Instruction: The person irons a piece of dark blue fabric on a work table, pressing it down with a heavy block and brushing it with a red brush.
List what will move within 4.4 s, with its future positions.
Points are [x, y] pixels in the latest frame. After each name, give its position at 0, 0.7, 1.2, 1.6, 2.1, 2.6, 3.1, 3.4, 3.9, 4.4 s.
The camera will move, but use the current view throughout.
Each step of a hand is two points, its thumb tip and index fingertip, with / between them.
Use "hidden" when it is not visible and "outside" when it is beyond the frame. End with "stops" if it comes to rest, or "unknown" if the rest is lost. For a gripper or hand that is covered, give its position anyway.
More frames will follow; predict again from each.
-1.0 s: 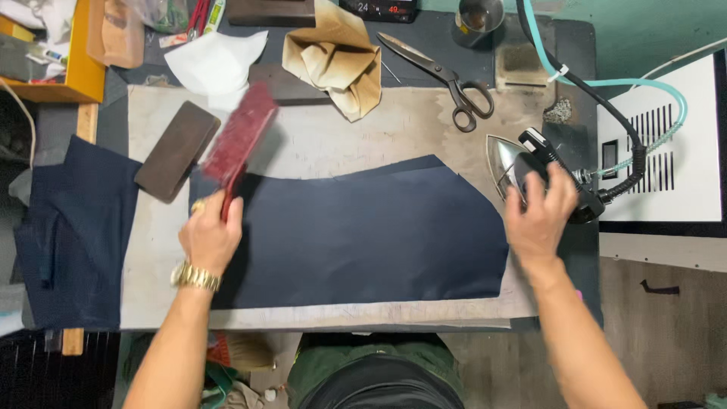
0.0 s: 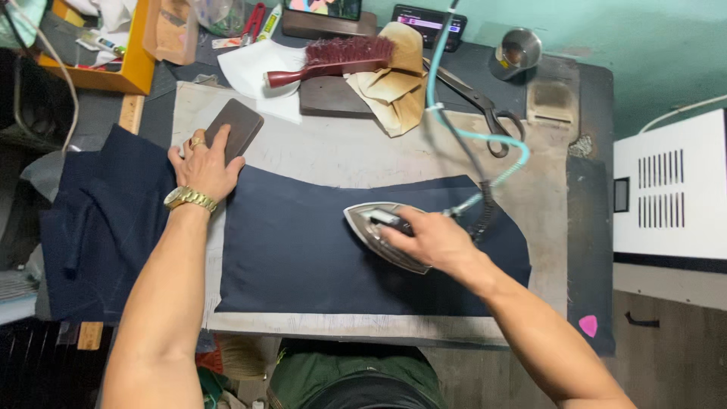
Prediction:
steam iron: [393, 236] [228, 178] [289, 206] [248, 253] [282, 351] [426, 313] [466, 297] [455, 297] [337, 291] [421, 312]
dark brown pressing block: [231, 131] [241, 251] [239, 169] [231, 159] [231, 159] [305, 275] [297, 265] [320, 261] [260, 275] [274, 283]
left hand: [240, 160]/[226, 127] [247, 273]/[240, 245] [244, 202]/[249, 175] [231, 187]/[233, 161] [231, 187]/[232, 161] [300, 295]/[298, 273] [301, 287]/[289, 267] [321, 286]/[312, 263] [270, 298]/[258, 278] [279, 306]/[270, 287]
right hand: [388, 225]/[401, 217] [198, 174]/[233, 160] [275, 193]/[311, 194] [214, 266]/[253, 263] [249, 385]/[286, 364] [521, 316]/[465, 297] [574, 297]/[518, 283] [546, 290]/[493, 291] [315, 323]/[340, 297] [406, 353]/[430, 326]

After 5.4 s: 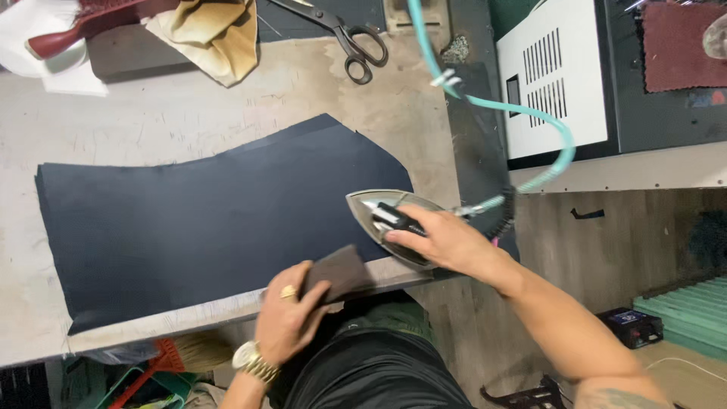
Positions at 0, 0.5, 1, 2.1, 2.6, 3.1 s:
steam iron: [398, 227] [375, 197] [434, 117] [432, 105] stops
dark brown pressing block: [334, 276] [305, 252] [333, 172] [89, 105] stops
navy fabric piece with white lining: outside outside outside outside outside [86, 286]
left hand: [327, 306]/[328, 284] [302, 279]/[296, 258] [329, 207]/[326, 178] outside outside outside
right hand: [390, 239]/[392, 224] [357, 194]/[370, 173] [424, 84]/[437, 87] [264, 183]/[271, 162] outside [10, 317]/outside

